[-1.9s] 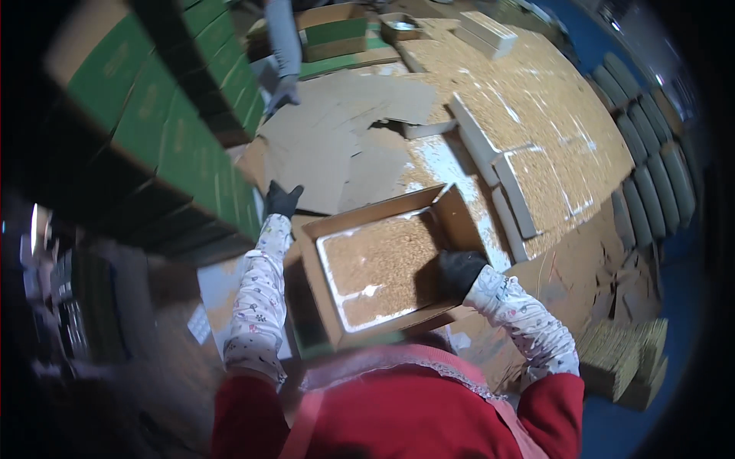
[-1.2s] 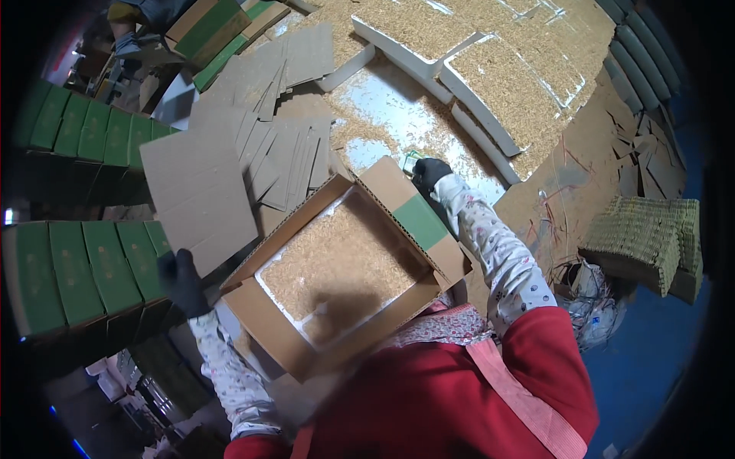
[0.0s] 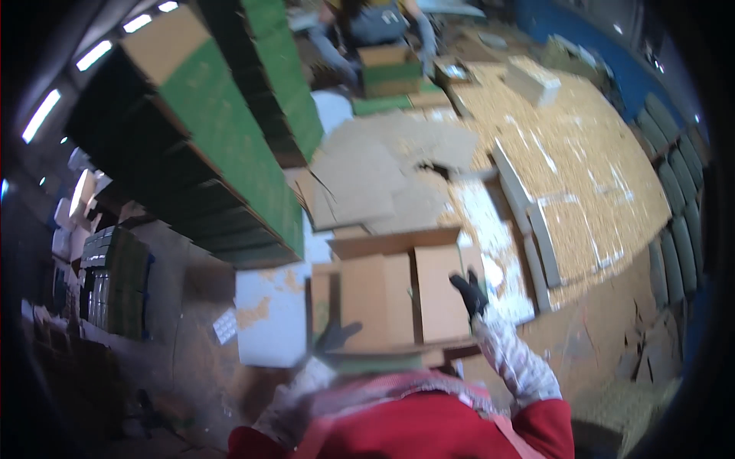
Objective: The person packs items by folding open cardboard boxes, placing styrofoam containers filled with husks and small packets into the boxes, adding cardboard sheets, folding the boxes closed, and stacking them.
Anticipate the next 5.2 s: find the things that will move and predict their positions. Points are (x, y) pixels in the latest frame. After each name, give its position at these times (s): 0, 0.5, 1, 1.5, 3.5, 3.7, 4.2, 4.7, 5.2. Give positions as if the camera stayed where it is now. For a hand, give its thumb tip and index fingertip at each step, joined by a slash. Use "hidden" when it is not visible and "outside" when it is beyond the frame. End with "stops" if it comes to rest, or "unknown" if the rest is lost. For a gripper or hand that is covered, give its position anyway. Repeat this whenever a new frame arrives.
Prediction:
green and brown cardboard box: (396, 296) (353, 17) (112, 35) (169, 41) stops
green and brown cardboard box: hidden (391, 312) (391, 312) (397, 315) (400, 306) (417, 305) (426, 296) (430, 292) (434, 298)
styrofoam tray of husks: (567, 239) (567, 239) (567, 239) (567, 239) (567, 239) (567, 239) (571, 241) (541, 228) (437, 283)
left hand: (354, 325)/(353, 310) (93, 168)/(94, 153) (95, 142)/(104, 133) (333, 323)/(320, 312) (345, 360)/(355, 354) (347, 312)/(354, 290) (355, 299)/(362, 278) (364, 292)/(366, 262) (355, 297)/(359, 273)
right hand: (452, 279)/(466, 272) (411, 60)/(393, 53) (189, 8)/(192, 5) (479, 284)/(495, 273) (401, 332)/(392, 300) (425, 353)/(416, 340) (580, 268)/(568, 261) (577, 276)/(572, 263) (505, 317)/(505, 264)

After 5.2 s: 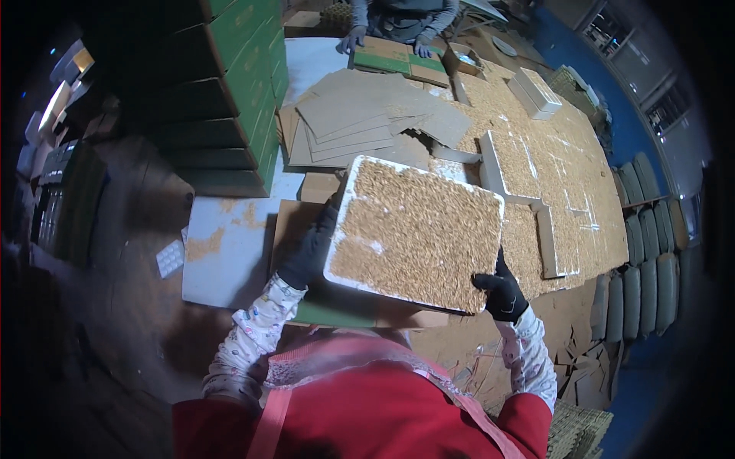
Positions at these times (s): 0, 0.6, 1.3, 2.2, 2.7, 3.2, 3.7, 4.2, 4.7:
green and brown cardboard box: (362, 270) (362, 270) (362, 270) (362, 270) (409, 258) (389, 257) (425, 113) hidden hidden
styrofoam tray of husks: (416, 235) (398, 258) (425, 254) hidden hidden hidden hidden hidden hidden
cardboard sheet: (345, 109) (345, 109) (338, 128) (423, 245) (399, 261) (391, 263) (438, 86) hidden hidden
small printed packet: hidden hidden hidden (464, 227) (435, 260) (401, 256) hidden hidden hidden
left hand: (324, 236)/(332, 211) (326, 221)/(321, 192) (300, 164)/(295, 157) (363, 292)/(369, 285) (320, 294)/(346, 277) (341, 288)/(331, 254) (178, 151)/(193, 125) unknown
right hand: (478, 284)/(482, 234) (448, 291)/(468, 258) (479, 247)/(484, 239) (464, 237)/(463, 235) (480, 278)/(470, 264) (431, 257)/(448, 235) (483, 153)/(467, 136) unknown

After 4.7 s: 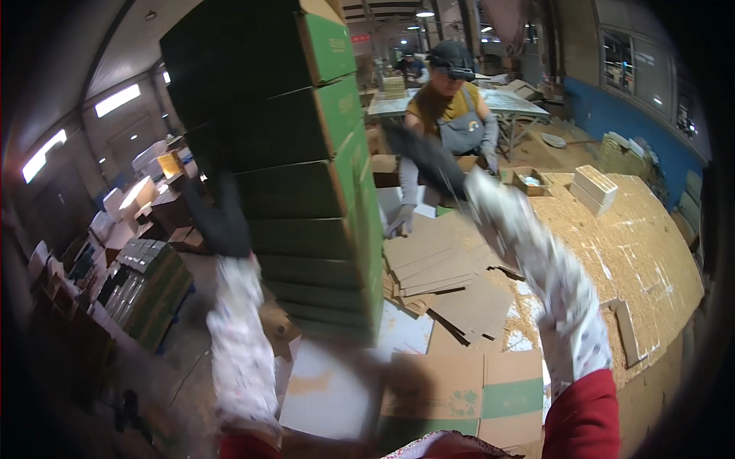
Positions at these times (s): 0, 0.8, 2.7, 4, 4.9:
green and brown cardboard box: (462, 402) (456, 409) (475, 383) (474, 410) (474, 410)
styrofoam tray of husks: (607, 356) (607, 356) (607, 356) (508, 366) (484, 398)
left hand: (236, 187)/(224, 176) (451, 398)/(448, 382) (430, 380)/(443, 364) (432, 361)/(437, 345) (473, 328)/(462, 306)
right hand: (401, 166)/(403, 152) (492, 423)/(481, 401) (580, 375)/(588, 366) (556, 408)/(564, 367) (557, 388)/(560, 374)

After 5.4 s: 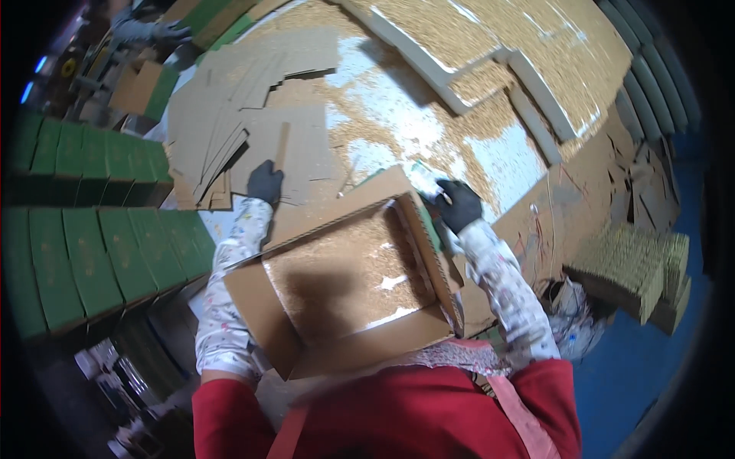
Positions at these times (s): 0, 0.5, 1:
cardboard sheet: (287, 149) (215, 210) (340, 290)
small printed packet: (425, 179) (418, 173) (375, 246)
left hand: (278, 172)/(271, 168) (138, 308)/(116, 272) (293, 332)/(274, 292)
right hand: (435, 194)/(437, 183) (417, 189)/(421, 181) (403, 269)/(398, 258)

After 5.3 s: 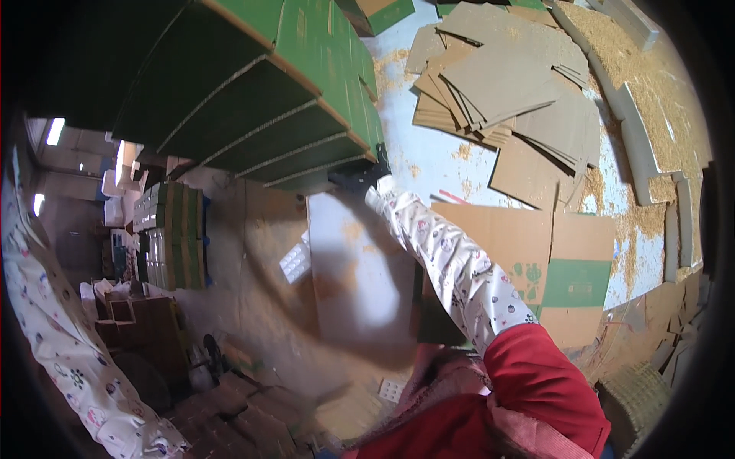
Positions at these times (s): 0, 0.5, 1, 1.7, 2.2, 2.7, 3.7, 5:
green and brown cardboard box: (523, 273) (523, 273) (535, 280) (582, 270) (649, 342) (633, 327) (619, 282) (611, 266)
styrofoam tray of husks: (649, 132) (649, 132) (649, 132) (649, 132) (649, 132) (649, 132) (649, 132) (628, 176)
right hand: (358, 159)/(341, 172) (530, 276)/(515, 270) (589, 251)/(591, 235) (611, 243)/(622, 229) (611, 314)/(600, 267) (655, 252)/(657, 239) (611, 326)/(598, 312) (682, 263)/(685, 205)

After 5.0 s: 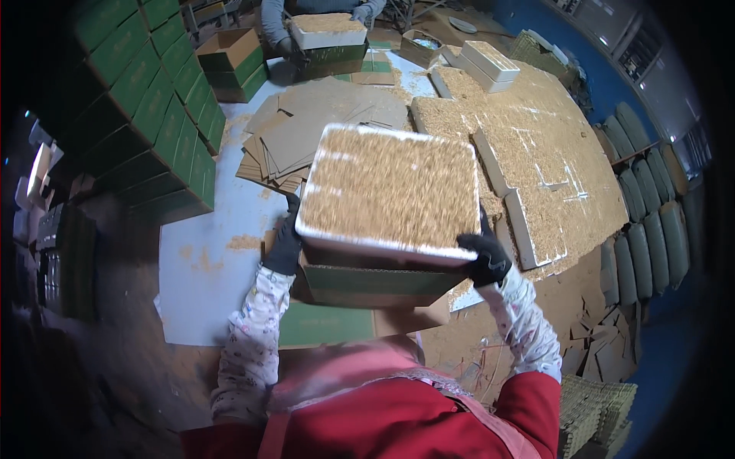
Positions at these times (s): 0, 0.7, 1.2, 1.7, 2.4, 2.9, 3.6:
green and brown cardboard box: (379, 279) (379, 279) (379, 279) (379, 279) (379, 279) (375, 265) (216, 292)
styrofoam tray of husks: (390, 193) (381, 270) (373, 277) (373, 277) hidden hidden hidden
cardboard sheet: (301, 132) (301, 132) (302, 143) (312, 141) (398, 262) (374, 267) (202, 302)
small printed packet: hidden hidden hidden (442, 253) (462, 243) (410, 263) hidden
left hand: (303, 222)/(303, 203) (303, 219)/(301, 201) (300, 168)/(281, 147) (288, 154)/(285, 142) (352, 328)/(358, 325) (335, 309)/(360, 279) (217, 348)/(194, 335)
right hand: (459, 252)/(466, 202) (430, 299)/(439, 264) (472, 266)/(468, 251) (440, 263)/(445, 262) (466, 242)/(469, 233) (437, 293)/(433, 256) (233, 279)/(256, 249)

